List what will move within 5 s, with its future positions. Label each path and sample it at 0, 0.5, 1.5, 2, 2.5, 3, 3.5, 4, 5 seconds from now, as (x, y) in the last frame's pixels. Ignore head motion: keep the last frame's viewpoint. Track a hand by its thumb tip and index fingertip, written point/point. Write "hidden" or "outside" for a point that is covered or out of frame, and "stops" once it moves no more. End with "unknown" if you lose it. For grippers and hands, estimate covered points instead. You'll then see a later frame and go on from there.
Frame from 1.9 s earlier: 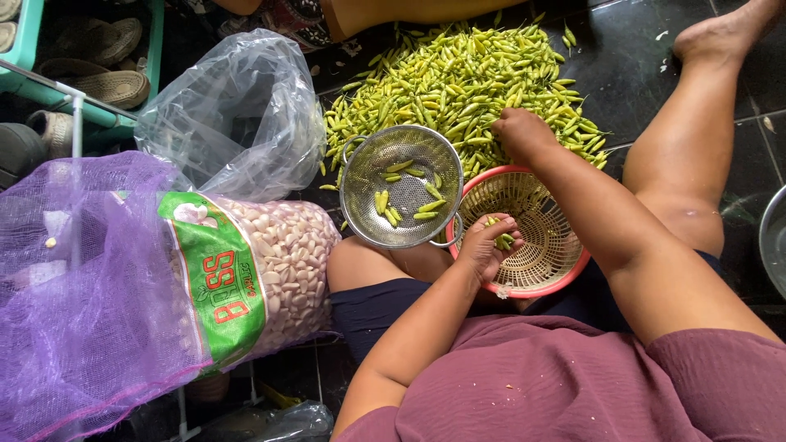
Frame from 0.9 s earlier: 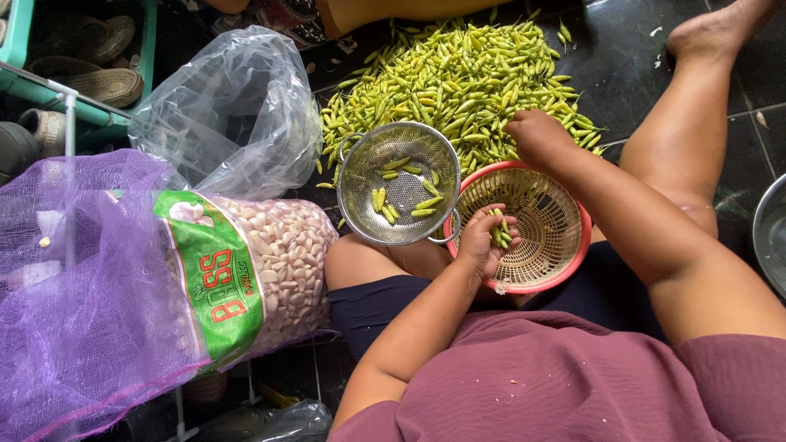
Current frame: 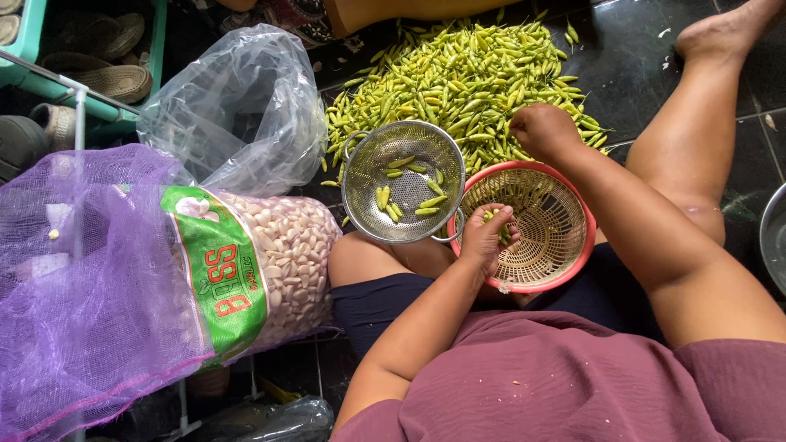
handful of green chilies: hidden hidden hidden hidden hidden (528, 223) (513, 225) (508, 227) (499, 230)
left hand: (510, 208)/(501, 208) (518, 214)/(515, 220) (504, 205)/(505, 207) (509, 213)/(514, 209) (472, 178)/(441, 152) (519, 221)/(525, 222) (514, 210)/(523, 216) (516, 200)/(513, 201) (500, 205)/(500, 208)
right hand: (513, 136)/(514, 133) (513, 205)/(517, 202) (523, 212)/(523, 211) (528, 149)/(530, 145) (532, 164)/(535, 161) (541, 220)/(540, 226) (575, 148)/(577, 147) (539, 216)/(539, 216) (481, 142)/(480, 139)

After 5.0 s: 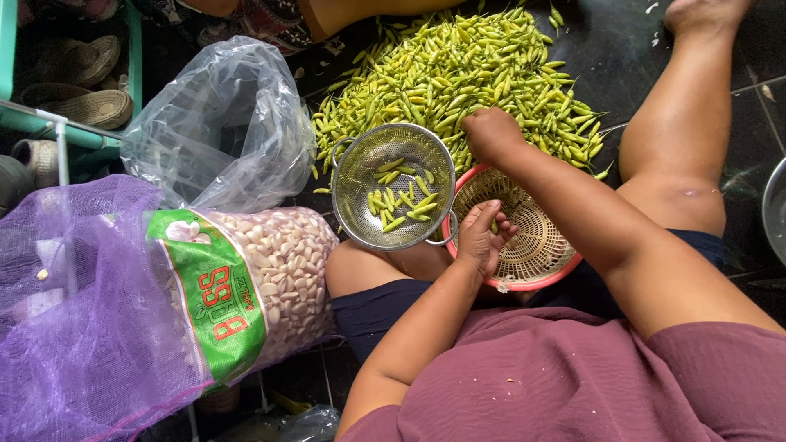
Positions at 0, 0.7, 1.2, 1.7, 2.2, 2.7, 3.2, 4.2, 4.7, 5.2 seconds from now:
left hand: (493, 200)/(494, 203) (507, 208)/(506, 211) (504, 208)/(502, 208) (514, 211)/(505, 206) (505, 206)/(503, 213) (490, 197)/(489, 200) (499, 210)/(501, 207) (501, 218)/(502, 220) (472, 205)/(452, 178) (491, 195)/(495, 199)
right hand: (470, 136)/(470, 133) (489, 180)/(488, 179) (477, 139)/(475, 134) (499, 194)/(502, 199) (483, 128)/(481, 126) (506, 186)/(506, 188) (491, 150)/(494, 148) (514, 199)/(516, 200) (489, 124)/(493, 123) (512, 201)/(510, 203)

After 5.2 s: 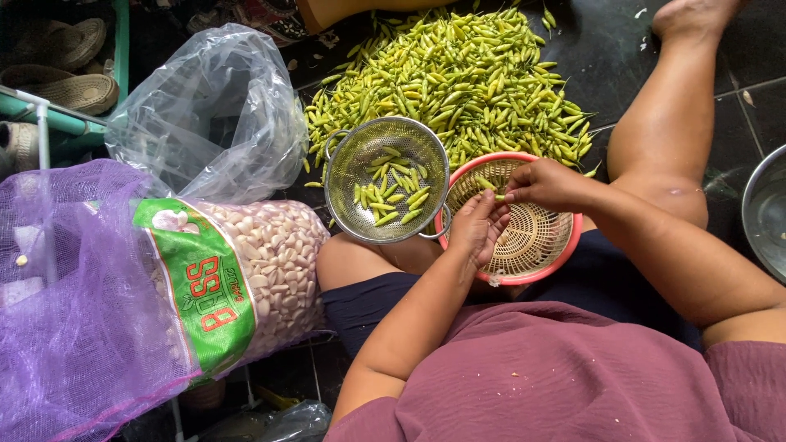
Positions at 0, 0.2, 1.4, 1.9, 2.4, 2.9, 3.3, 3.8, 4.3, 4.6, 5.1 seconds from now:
small green chili pepper: (499, 198) (490, 191) (485, 201) (500, 216) (493, 233) (480, 203) (489, 215) hidden hidden hidden hidden
small green chili pepper: hidden hidden hidden hidden hidden (499, 189) (515, 211) hidden hidden hidden hidden
small green chili pepper: hidden hidden hidden hidden hidden hidden hidden hidden (481, 153) (491, 191) (498, 206)
left hand: (488, 190)/(492, 194) (499, 194)/(490, 195) (495, 197)/(492, 203) (493, 193)/(498, 207) (499, 207)/(505, 211) (495, 193)/(493, 192) (510, 213)/(505, 208) (436, 184)/(420, 166) (500, 192)/(478, 167) (497, 198)/(496, 192) (505, 210)/(499, 207)
right hand: (510, 197)/(508, 199) (512, 214)/(511, 215) (503, 197)/(515, 199) (511, 200)/(508, 205) (472, 157)/(477, 153) (505, 178)/(508, 181) (513, 198)/(517, 203) (468, 152)/(481, 150) (483, 134)/(487, 137) (494, 186)/(496, 191) (503, 199)/(507, 194)

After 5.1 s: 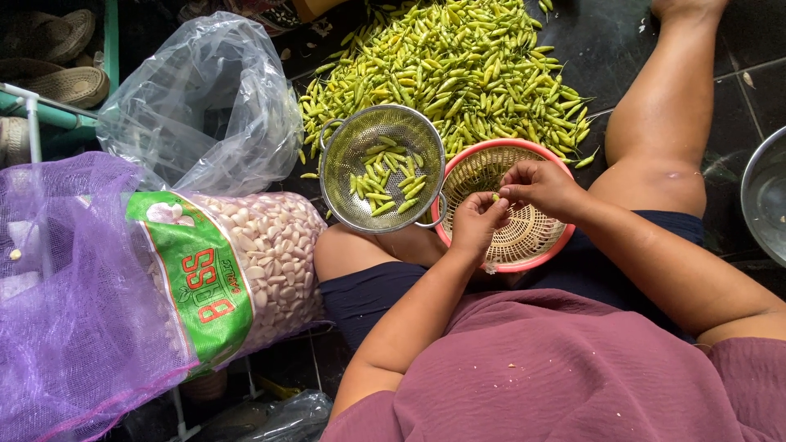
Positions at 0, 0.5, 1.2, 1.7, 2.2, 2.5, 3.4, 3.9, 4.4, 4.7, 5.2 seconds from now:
small green chili pepper: hidden hidden hidden hidden hidden hidden (491, 143) (501, 206) (485, 218) (482, 213) (486, 218)
left hand: (503, 201)/(498, 198) (496, 203)/(497, 198) (496, 191)/(496, 192) (501, 204)/(502, 204) (497, 199)/(496, 196) (504, 196)/(502, 198) (478, 187)/(466, 162) (501, 209)/(501, 206) (479, 193)/(493, 196) (467, 192)/(486, 192) (484, 196)/(491, 194)
right hand: (501, 190)/(505, 185) (488, 153)/(491, 158) (497, 179)/(497, 180) (492, 151)/(493, 154) (494, 132)/(500, 133) (498, 185)/(496, 182) (496, 135)/(500, 133) (507, 182)/(501, 181) (507, 122)/(509, 120) (489, 149)/(483, 154) (474, 115)/(479, 113)

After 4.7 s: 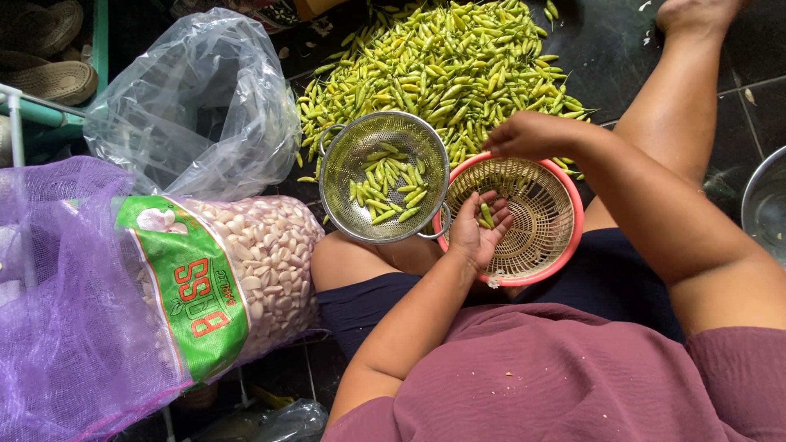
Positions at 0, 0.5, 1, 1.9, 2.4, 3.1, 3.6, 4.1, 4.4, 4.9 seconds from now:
left hand: (472, 194)/(491, 195) (489, 199)/(497, 197) (500, 203)/(498, 201) (520, 221)/(515, 216) (433, 199)/(417, 178) (513, 209)/(509, 212) (500, 209)/(503, 208) (502, 196)/(501, 190) (500, 206)/(501, 202) (493, 203)/(495, 198)
right hand: (498, 151)/(491, 156) (481, 114)/(486, 112) (495, 132)/(484, 125) (514, 199)/(516, 201) (499, 124)/(508, 116) (519, 207)/(524, 208) (520, 127)/(513, 121) (508, 180)/(506, 180) (506, 203)/(505, 194) (505, 199)/(509, 201)

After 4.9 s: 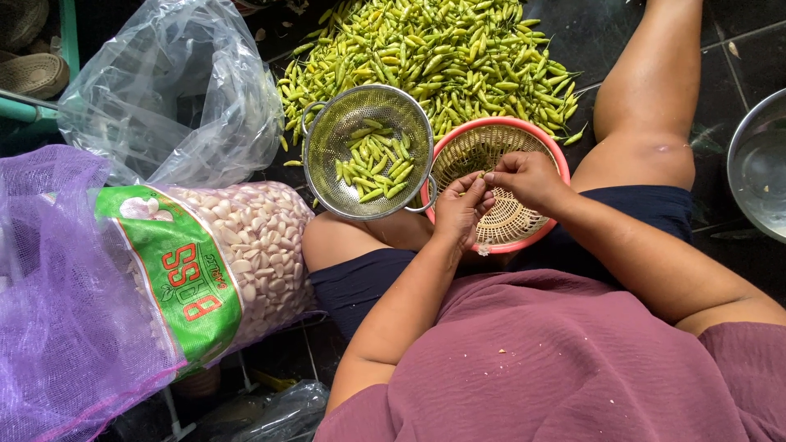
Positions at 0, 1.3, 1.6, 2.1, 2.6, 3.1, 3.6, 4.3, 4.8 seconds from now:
handful of green chilies: hidden (480, 204) (477, 202) (471, 198) (477, 202) (475, 181) (479, 199) (477, 197) (407, 181)
left hand: (479, 180)/(481, 174) (480, 177)/(483, 189) (484, 174)/(484, 173) (472, 178)/(477, 178) (475, 181)/(480, 180) (491, 175)/(487, 172) (474, 173)/(483, 182) (501, 200)/(491, 193) (430, 178)/(426, 166)
right hand: (491, 174)/(495, 177) (503, 100)/(501, 98) (501, 128)/(499, 123) (498, 173)/(499, 178) (501, 106)/(504, 105) (507, 178)/(507, 179) (502, 179)/(499, 178) (494, 185)/(493, 184) (504, 146)/(499, 141)

